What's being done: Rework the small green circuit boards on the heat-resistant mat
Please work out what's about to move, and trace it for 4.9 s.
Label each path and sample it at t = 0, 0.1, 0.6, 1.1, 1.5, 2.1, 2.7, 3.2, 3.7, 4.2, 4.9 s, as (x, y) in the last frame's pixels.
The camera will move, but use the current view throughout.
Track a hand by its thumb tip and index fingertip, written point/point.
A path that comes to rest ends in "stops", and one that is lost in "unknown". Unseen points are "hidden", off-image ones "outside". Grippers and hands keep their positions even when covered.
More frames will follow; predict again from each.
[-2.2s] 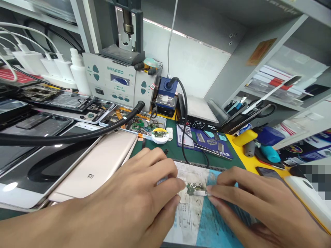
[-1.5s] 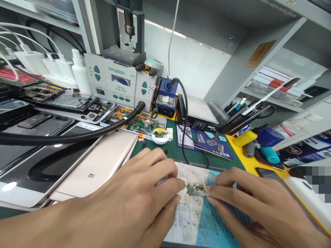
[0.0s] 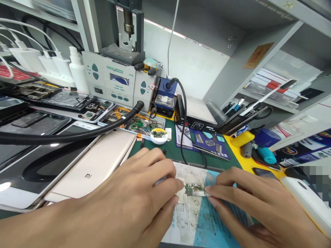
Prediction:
left hand: (175, 192)/(172, 206) (175, 194)/(173, 208) (174, 193)/(171, 208) (173, 194)/(170, 208) (175, 193)/(170, 207) (172, 192)/(177, 201) (171, 193)/(180, 199) (167, 194)/(174, 202) (167, 194)/(173, 203) (169, 194)/(173, 203) (172, 191)/(169, 205)

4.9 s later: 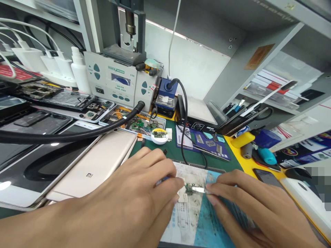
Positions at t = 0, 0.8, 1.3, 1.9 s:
craft knife with gold handle: (203, 190) (208, 195) (206, 195) (201, 195)
left hand: (173, 191)/(170, 205) (172, 194)/(191, 195) (171, 196)/(190, 197) (168, 197)/(180, 204)
right hand: (215, 195)/(208, 194) (222, 200)/(211, 199) (219, 199)/(210, 200) (216, 202)/(207, 199)

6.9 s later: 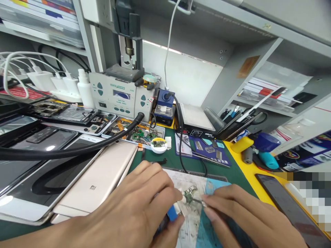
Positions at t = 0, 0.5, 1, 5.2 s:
craft knife with gold handle: hidden (204, 211) (203, 215) (232, 206)
small green circuit board: (190, 194) (194, 202) stops
left hand: (174, 207)/(174, 209) (179, 208)/(185, 200) (180, 202)/(185, 224) unknown

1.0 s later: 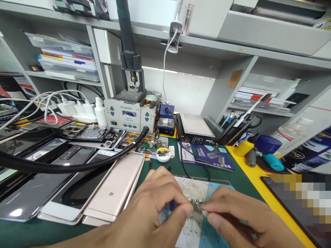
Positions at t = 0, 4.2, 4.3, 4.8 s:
craft knife with gold handle: (204, 212) (230, 204) (230, 204) (232, 207)
right hand: (213, 217)/(203, 220) (211, 188)/(202, 186) stops

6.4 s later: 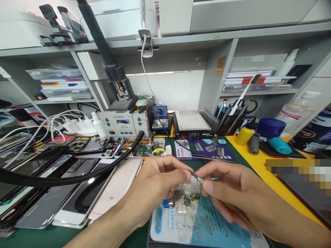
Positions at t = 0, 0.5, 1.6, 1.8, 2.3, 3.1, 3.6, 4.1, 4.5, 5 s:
craft knife with gold handle: (202, 183) (200, 181) (202, 181) (200, 181) (201, 178) (202, 175) (202, 176) (202, 179) (201, 178) (202, 173)
left hand: (194, 175)/(192, 178) (193, 173)/(193, 181) (193, 174)/(194, 178) (193, 176)/(193, 179) (194, 170)/(196, 177) (195, 172)/(193, 176) (196, 176)/(194, 178) (195, 176)/(194, 181) (198, 177)/(194, 180) (188, 162)/(186, 177)
right hand: (200, 180)/(193, 182) (198, 180)/(192, 180) (199, 180)/(193, 181) (199, 180)/(194, 183) (199, 180)/(196, 180) (208, 180)/(203, 179) (208, 183)/(203, 181) (207, 183)/(202, 182) (206, 182)/(200, 181) (203, 177)/(200, 176)

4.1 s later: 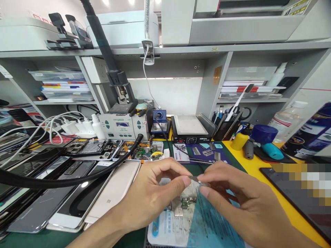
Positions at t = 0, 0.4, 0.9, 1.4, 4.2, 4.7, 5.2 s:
craft knife with gold handle: (198, 181) (197, 180) (198, 176) (200, 178) (244, 208) (245, 218) (238, 206)
left hand: (192, 179)/(191, 183) (195, 180)/(191, 183) (186, 165)/(183, 180) (190, 171)/(189, 177) outside (195, 192)/(192, 201) (194, 178)/(196, 192)
right hand: (203, 186)/(199, 184) (202, 185)/(197, 183) (200, 180)/(197, 179) (199, 180)/(195, 179) (208, 189)/(202, 186) (207, 191)/(201, 193) (204, 182)/(202, 185)

